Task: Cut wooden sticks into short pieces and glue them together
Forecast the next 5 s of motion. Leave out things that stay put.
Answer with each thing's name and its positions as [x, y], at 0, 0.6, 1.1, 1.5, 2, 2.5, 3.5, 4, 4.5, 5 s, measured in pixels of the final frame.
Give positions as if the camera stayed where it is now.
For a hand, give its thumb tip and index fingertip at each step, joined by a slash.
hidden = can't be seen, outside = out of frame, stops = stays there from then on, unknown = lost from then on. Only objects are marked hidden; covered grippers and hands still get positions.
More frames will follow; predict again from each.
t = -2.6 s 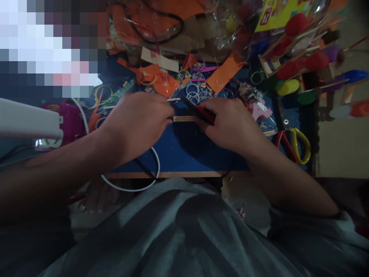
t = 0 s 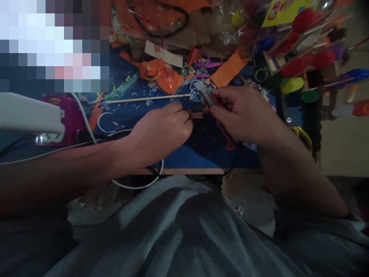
red and black utility knife: [212, 103] [213, 103] [221, 109] [213, 108] [209, 99] [207, 104] stops
short wooden sticks: [193, 115] [193, 115] [193, 116] [193, 114] [190, 107] [189, 108] [185, 107] stops
left hand: [183, 125]/[180, 129] [181, 125]/[181, 129] [182, 123]/[182, 125] [183, 124]/[181, 129] [177, 115]/[178, 122] [179, 117]/[180, 120] [166, 108]/[163, 112] [168, 107]/[168, 111] stops
right hand: [216, 108]/[221, 114] [216, 109]/[219, 115] [219, 114]/[212, 111] [210, 118]/[211, 115] [205, 108]/[201, 106] [206, 112]/[193, 94] [204, 111]/[197, 99] stops

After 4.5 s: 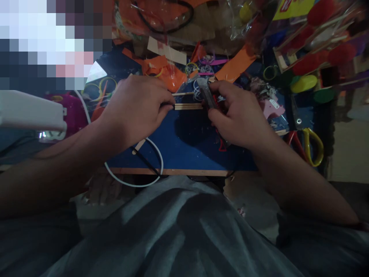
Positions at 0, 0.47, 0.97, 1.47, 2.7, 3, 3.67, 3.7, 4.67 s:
red and black utility knife: [210, 102] [211, 101] [219, 100] [226, 114] [217, 121] [217, 121] [212, 124] stops
short wooden sticks: [188, 106] [188, 107] [194, 106] stops
left hand: [168, 106]/[171, 108] [170, 105]/[171, 108] [183, 116]/[193, 107] [189, 128]/[198, 113] unknown
right hand: [207, 111]/[199, 98] [207, 109]/[198, 99] [218, 107]/[206, 92] [222, 121]/[208, 96] [215, 128]/[201, 102] [215, 128]/[202, 102] [211, 130]/[198, 104] [210, 130]/[198, 104] [208, 125]/[196, 99]

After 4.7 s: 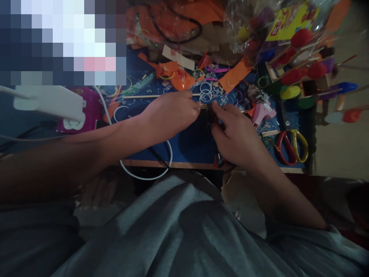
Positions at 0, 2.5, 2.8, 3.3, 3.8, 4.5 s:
left hand: [190, 111]/[194, 118] [190, 111]/[190, 117] [193, 109]/[190, 114] [195, 107]/[190, 110] stops
right hand: [214, 122]/[203, 99] [210, 123]/[199, 109] [209, 123]/[197, 111] [211, 124]/[198, 108] [210, 124]/[199, 109] [210, 122]/[201, 105]

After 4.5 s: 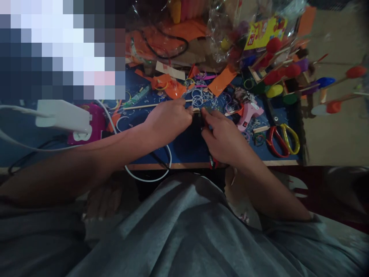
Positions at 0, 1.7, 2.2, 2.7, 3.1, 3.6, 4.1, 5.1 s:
left hand: [189, 112]/[185, 115] [190, 113]/[188, 121] [190, 112]/[188, 116] [190, 114]/[190, 115] [190, 115]/[189, 120] stops
right hand: [204, 123]/[194, 109] [204, 121]/[192, 113] [207, 124]/[194, 113] [208, 125]/[197, 111] [211, 127]/[197, 110] [212, 129]/[200, 117] stops

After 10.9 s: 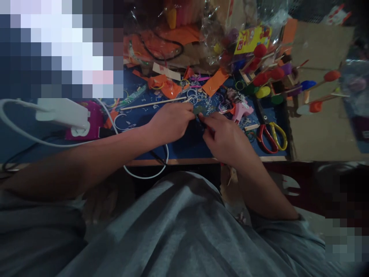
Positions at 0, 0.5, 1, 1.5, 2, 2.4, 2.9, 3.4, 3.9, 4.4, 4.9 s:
red and black utility knife: [205, 127] [205, 124] [208, 128] [206, 123] [214, 117] [210, 93] [212, 95] [212, 92] [212, 101] [206, 103] [205, 100]
short wooden sticks: [194, 114] [194, 113] [195, 115] [194, 113] [193, 116] [190, 118] [197, 103] [195, 103] [188, 94] stops
left hand: [187, 120]/[188, 125] [186, 120]/[188, 126] [189, 120]/[191, 123] [186, 120]/[190, 126] [186, 118]/[188, 123] [186, 118]/[181, 122] [192, 104]/[192, 106] [195, 107]/[191, 112] [197, 95]/[190, 104] [197, 100]/[189, 105] [191, 98]/[187, 106]
right hand: [207, 128]/[196, 116] [206, 125]/[195, 119] [209, 129]/[198, 120] [207, 126]/[197, 123] [212, 121]/[200, 107] [203, 98]/[202, 96] [197, 104]/[197, 103] [197, 96]/[195, 100] [209, 101]/[194, 103] [202, 107]/[193, 108] [202, 103]/[194, 104]

